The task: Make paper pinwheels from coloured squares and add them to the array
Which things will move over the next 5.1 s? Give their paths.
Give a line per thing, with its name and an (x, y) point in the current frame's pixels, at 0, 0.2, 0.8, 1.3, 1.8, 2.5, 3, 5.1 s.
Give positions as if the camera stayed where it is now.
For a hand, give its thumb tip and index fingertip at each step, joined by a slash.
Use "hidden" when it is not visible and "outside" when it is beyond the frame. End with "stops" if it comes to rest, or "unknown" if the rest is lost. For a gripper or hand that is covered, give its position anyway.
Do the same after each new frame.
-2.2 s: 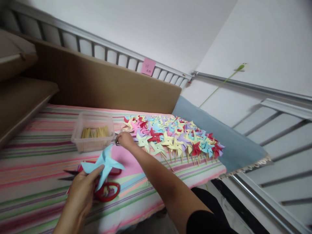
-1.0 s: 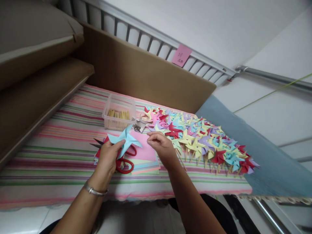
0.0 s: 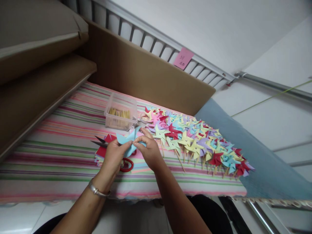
light blue paper pinwheel: (132, 141) (132, 142) (133, 144) (135, 144) (135, 143) (135, 144) (133, 143) (105, 126)
left hand: (134, 140)/(133, 140) (134, 140)/(133, 140) (137, 143)/(133, 143) (137, 145)/(134, 145) (139, 143)/(137, 141) (139, 143)/(136, 142) (137, 142)/(135, 141) (106, 126)/(106, 122)
right hand: (135, 144)/(133, 143) (135, 143)/(133, 143) (136, 143)/(137, 144) (137, 142)/(138, 142) (138, 142)/(138, 143) (138, 143)/(139, 142) (139, 144)/(137, 139) (119, 103)/(120, 102)

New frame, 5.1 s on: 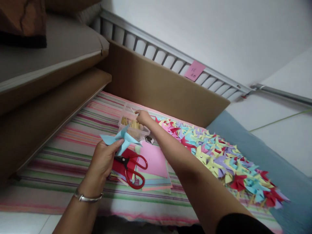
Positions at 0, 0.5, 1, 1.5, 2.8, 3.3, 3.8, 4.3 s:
light blue paper pinwheel: (123, 139) (151, 158) (156, 163) (154, 164) (152, 164) stops
thin wooden stick: hidden (156, 146) (162, 153) (158, 153) (153, 156) (152, 156) hidden hidden
left hand: (125, 139)/(123, 135) (151, 157)/(151, 156) (153, 160)/(156, 161) (150, 160)/(153, 160) (149, 160)/(151, 161) (150, 161)/(151, 161) (149, 160)/(151, 163) (149, 161)/(152, 164)
right hand: (133, 113)/(134, 112) (160, 151)/(154, 149) (165, 156)/(158, 155) (163, 156)/(157, 155) (160, 160)/(152, 158) (160, 159)/(152, 158) (165, 161)/(152, 158) (161, 162)/(151, 156)

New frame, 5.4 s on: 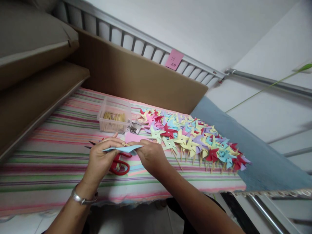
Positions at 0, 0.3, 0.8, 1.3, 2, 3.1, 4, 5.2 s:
light blue paper pinwheel: (125, 149) (125, 149) (126, 150) (131, 151) (137, 151) (161, 137) (162, 139) (170, 140)
thin wooden stick: hidden hidden hidden (142, 153) (144, 162) (160, 152) (161, 154) (167, 154)
left hand: (123, 147)/(126, 150) (123, 147)/(126, 150) (122, 147)/(123, 149) (127, 147)/(124, 143) (136, 150)/(131, 142) (133, 149)/(128, 142) (136, 151)/(131, 144) (138, 152)/(132, 145)
right hand: (135, 148)/(127, 147) (135, 149)/(128, 148) (134, 150)/(129, 150) (145, 155)/(140, 154) (151, 165)/(149, 170) (160, 155)/(159, 155) (160, 159)/(158, 159) (166, 155)/(165, 158)

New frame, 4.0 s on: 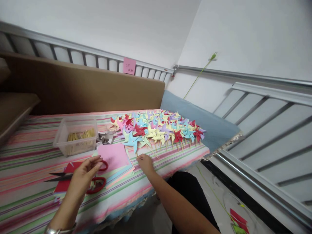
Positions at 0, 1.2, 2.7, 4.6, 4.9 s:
light blue paper pinwheel: (132, 140) (140, 138) (140, 136) (143, 138) (143, 138)
thin wooden stick: (137, 155) (143, 152) (144, 148) (155, 155) (155, 155)
left hand: (103, 162)/(100, 157) (104, 163)/(101, 158) (110, 164)/(106, 160) unknown
right hand: (138, 159)/(137, 160) (142, 153)/(143, 156) (141, 150)/(142, 149) (148, 170)/(149, 169) (149, 171)/(149, 170)

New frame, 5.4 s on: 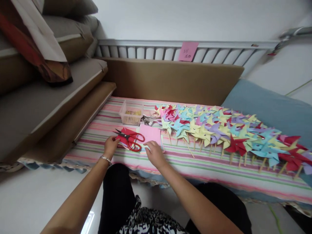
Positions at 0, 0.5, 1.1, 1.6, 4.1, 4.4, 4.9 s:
red-handled scissors: (130, 138) (128, 138) (165, 161) (168, 176) (176, 181) (178, 172) (206, 178)
red paper square: (127, 136) (127, 136) (128, 135) (129, 134) hidden (140, 145) (177, 174)
left hand: (119, 139)/(118, 138) (120, 139)/(118, 137) (125, 139)/(126, 134) (136, 138)/(129, 134) unknown
right hand: (147, 148)/(143, 145) (135, 143)/(131, 135) (162, 165)/(158, 156) (163, 177)/(161, 170) (170, 182)/(169, 174) (171, 173)/(170, 163) (195, 182)/(197, 169)

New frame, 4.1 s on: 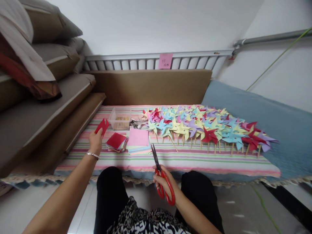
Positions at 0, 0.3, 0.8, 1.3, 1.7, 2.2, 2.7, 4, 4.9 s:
red-handled scissors: (160, 174) (158, 165) (179, 165) (174, 173) (185, 214) (180, 216) stops
red paper square: hidden (126, 146) (155, 164) (145, 161) (136, 159) (137, 164) (139, 165) (141, 166) (144, 168)
right hand: (154, 174)/(154, 168) (150, 164)/(152, 157) (167, 168)/(171, 158) (164, 177)/(165, 163) (174, 218)/(168, 204) (168, 221)/(164, 210) (168, 220)/(163, 208) (169, 224)/(167, 215) (171, 225)/(168, 212)

